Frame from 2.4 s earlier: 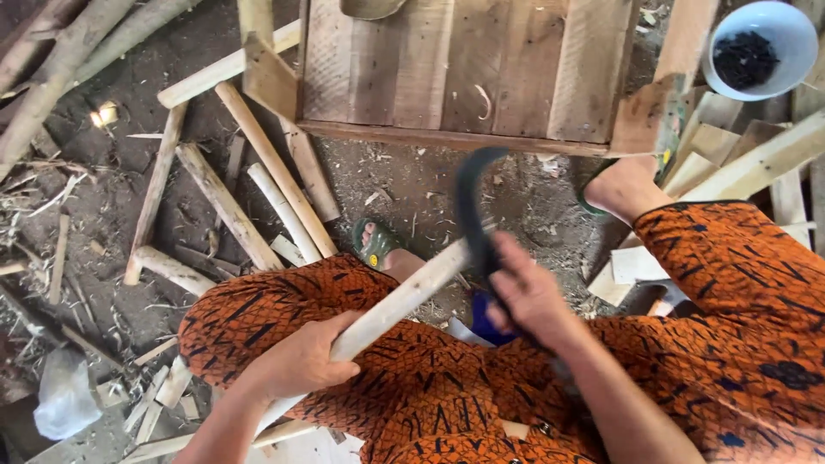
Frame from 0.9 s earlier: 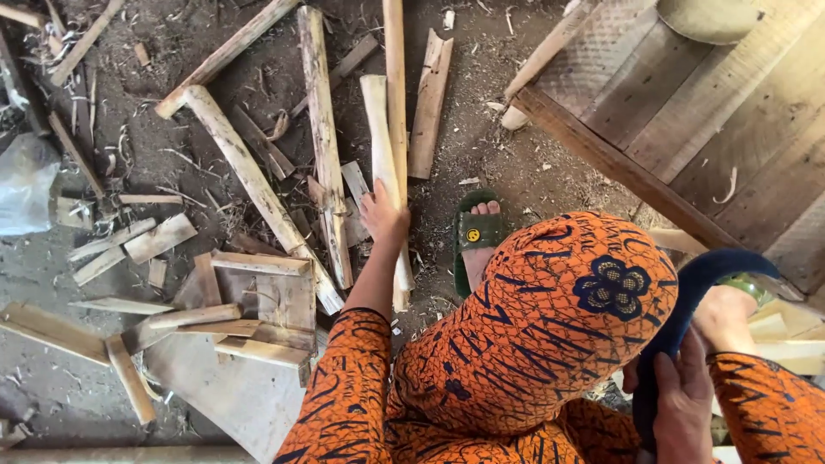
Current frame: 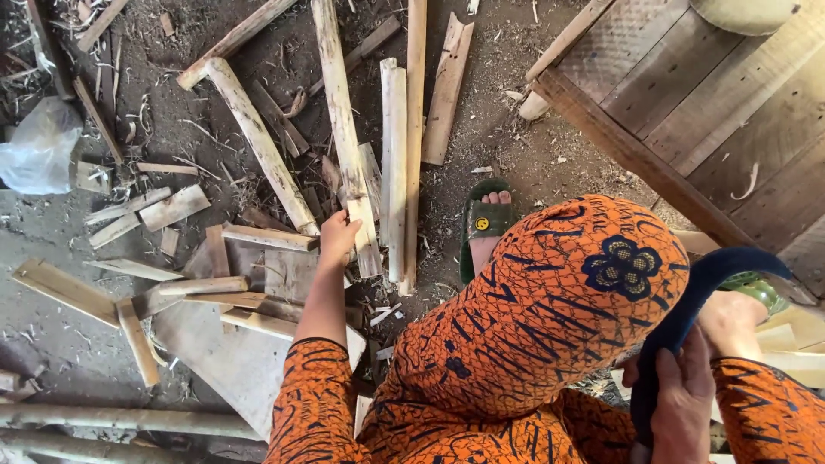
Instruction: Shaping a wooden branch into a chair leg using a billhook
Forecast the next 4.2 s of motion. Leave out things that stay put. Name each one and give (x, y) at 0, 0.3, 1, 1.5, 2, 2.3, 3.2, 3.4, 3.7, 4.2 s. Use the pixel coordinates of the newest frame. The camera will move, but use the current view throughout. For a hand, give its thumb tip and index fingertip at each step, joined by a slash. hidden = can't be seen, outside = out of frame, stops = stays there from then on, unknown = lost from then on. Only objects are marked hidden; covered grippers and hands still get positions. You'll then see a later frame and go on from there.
curved billhook: (665, 335) (664, 333) (657, 330) (663, 325) (646, 329) (633, 341) (647, 324) (648, 321) (655, 326) (630, 314)
long mottled stick: (346, 135) (327, 140) (349, 142) (382, 118) stops
thick mottled stick: (273, 165) (273, 165) (273, 165) (285, 169) (292, 169) (304, 161) (252, 100) (246, 104) (245, 143) (306, 231)
tan wooden branch: (242, 35) (242, 35) (242, 35) (242, 35) (242, 35) (242, 35) (242, 35) (242, 35) outside (307, 56)
left hand: (357, 223)/(352, 212) (331, 199)/(357, 196) (348, 221)/(338, 218) (303, 194)/(273, 199) (323, 207)/(279, 182) (301, 202)/(267, 186) (264, 139)/(239, 109) (251, 134)/(229, 104) (244, 196)/(226, 146) (313, 307)/(284, 254)
right hand: (661, 353)/(675, 305) (660, 355)/(675, 307) (651, 357)/(664, 314) (652, 354)/(667, 314) (637, 356)/(642, 316) (628, 346)/(629, 315) (642, 351)/(642, 317) (645, 351)/(644, 321) (651, 355)/(647, 333) (626, 340)/(620, 320)

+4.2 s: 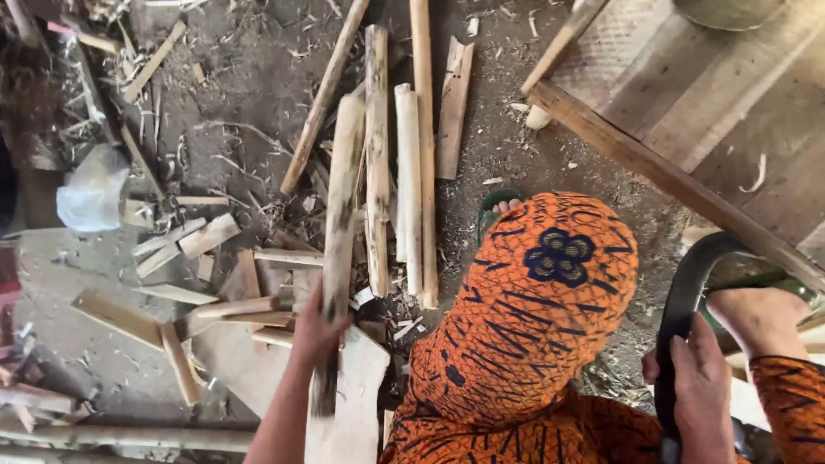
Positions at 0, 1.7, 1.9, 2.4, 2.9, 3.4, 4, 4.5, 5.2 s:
curved billhook: (678, 316) (671, 377) (638, 373) (661, 369) (608, 327) (561, 306) (641, 309) (600, 303) (597, 303)
thick mottled stick: (338, 251) (374, 130) stops
tan wooden branch: (324, 94) hidden hidden (746, 358) outside outside outside outside outside
right hand: (676, 344)/(668, 322) (646, 402)/(644, 407) (632, 407)/(625, 384) (649, 403)/(636, 379) (624, 405)/(627, 352) (598, 393)/(604, 345) (634, 375)/(666, 300) (615, 383)/(609, 340) (607, 359)/(601, 319)

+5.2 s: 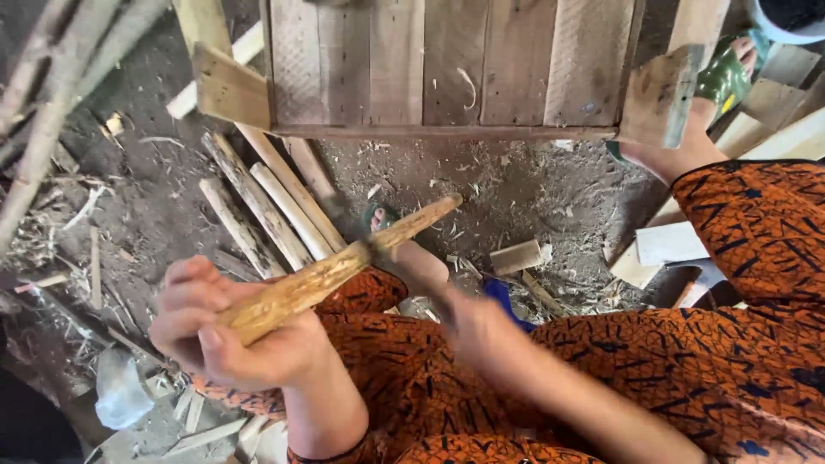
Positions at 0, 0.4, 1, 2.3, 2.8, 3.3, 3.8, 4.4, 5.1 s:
curved billhook: (406, 273) (408, 273) (425, 244) (428, 245) (421, 274) (471, 302) (449, 242) (441, 244) (441, 260)
tan wooden branch: (342, 267) (345, 269) (341, 267) (335, 264) (374, 271) (332, 277) (374, 262) (388, 244) (384, 262)
left hand: (202, 332)/(205, 323) (222, 338)/(223, 318) (205, 352)/(217, 309) (215, 358)/(219, 283) (292, 325)/(305, 303) (273, 327)/(306, 288) (286, 309)/(284, 285) (271, 290)/(287, 278) (277, 308)/(285, 295)
right hand: (442, 311)/(420, 282) (444, 308)/(429, 283) (449, 284)/(443, 244) (451, 285)/(440, 255) (482, 338)/(459, 301) (483, 332)/(458, 289) (499, 301)/(482, 257) (477, 298)/(471, 262) (478, 309)/(462, 265)

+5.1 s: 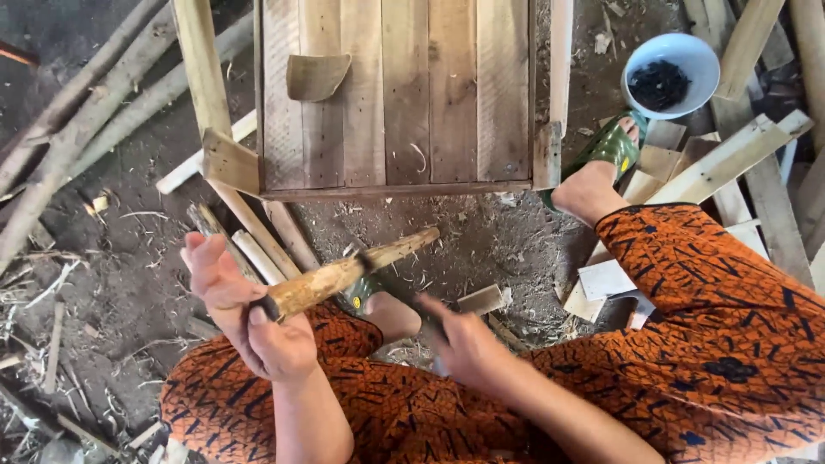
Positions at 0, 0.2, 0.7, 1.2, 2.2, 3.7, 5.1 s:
curved billhook: (397, 290) (388, 304) (401, 270) (362, 296) (409, 248) (394, 288) (388, 298)
tan wooden branch: (346, 272) (344, 271) (337, 274) (365, 292) (380, 291) (352, 270) (336, 267)
left hand: (259, 305)/(266, 295) (261, 310)/(272, 292) (261, 312)/(281, 295) (320, 363)/(328, 350) (329, 364)/(334, 354) (301, 332)/(261, 309) (298, 306)/(261, 286)
right hand: (429, 333)/(416, 295) (427, 347)/(412, 311) (431, 322)/(417, 287) (425, 348)/(390, 300) (434, 297)/(438, 249) (438, 339)/(420, 314) (436, 344)/(424, 328)

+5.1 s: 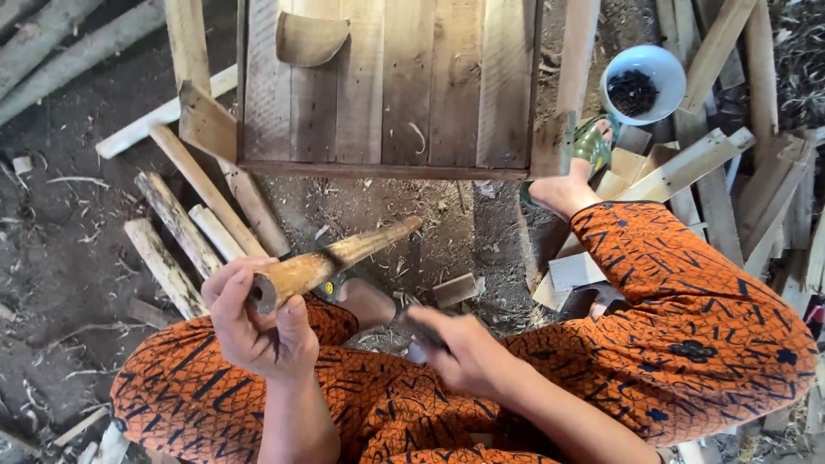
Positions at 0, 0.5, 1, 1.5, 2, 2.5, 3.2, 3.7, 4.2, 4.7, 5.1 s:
curved billhook: (374, 294) (348, 290) (367, 285) (369, 282) (344, 287) (357, 285) (405, 254) (406, 250) (392, 236) (408, 279) (386, 285)
tan wooden branch: (335, 256) (341, 250) (341, 249) (338, 244) (335, 246) (338, 249) (344, 247) (346, 254) (335, 247) (322, 265) (311, 258)
left hand: (292, 296)/(252, 272) (291, 291)/(246, 258) (280, 295)/(240, 253) (276, 293)/(246, 257) (283, 284)/(232, 250) (284, 284)/(233, 245) (292, 276)/(246, 248) (312, 288)/(290, 250) (331, 267)/(301, 227) (309, 285)/(272, 240) (285, 281)/(234, 237)
right hand: (422, 343)/(409, 326) (424, 357)/(408, 329) (420, 334)/(405, 310) (416, 328)/(403, 304) (420, 347)/(407, 320) (418, 341)/(406, 318) (429, 297)/(426, 282) (429, 293)/(424, 283) (557, 173)/(575, 164) (577, 217)/(560, 208) (419, 323)/(407, 294)

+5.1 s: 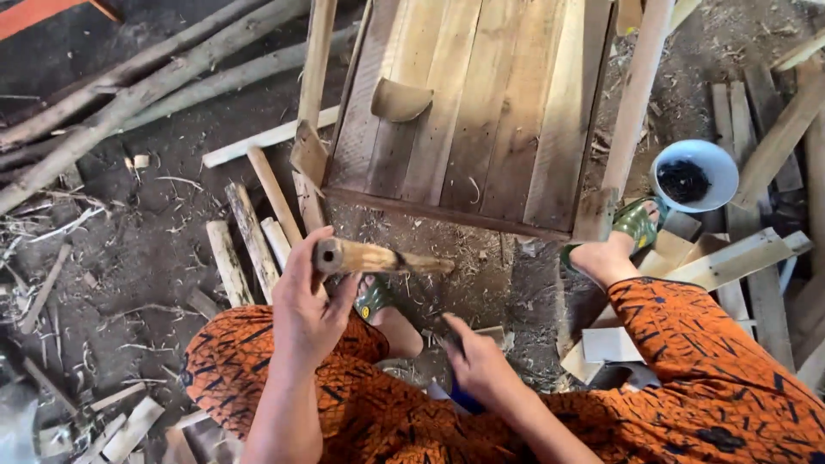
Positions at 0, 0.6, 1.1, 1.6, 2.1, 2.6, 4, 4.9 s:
curved billhook: (425, 309) (425, 284) (436, 283) (441, 331) (396, 392) (462, 356) (414, 351) (428, 334)
tan wooden branch: (383, 260) (363, 261) (393, 279) (392, 347) (533, 330) (551, 333) (481, 331) (426, 321)
left hand: (356, 276)/(332, 230) (340, 255)/(322, 244) (315, 295)/(360, 263) (332, 446)/(352, 386) (382, 431)/(400, 407) (395, 403)/(435, 370) (327, 387)/(372, 356) (285, 347)/(313, 339)
right hand: (450, 350)/(443, 322) (441, 334)/(437, 317) (447, 323)/(449, 313) (501, 412)/(469, 384) outside/(430, 419) (510, 437)/(499, 435) (472, 420)/(456, 412) (484, 421)/(482, 425)

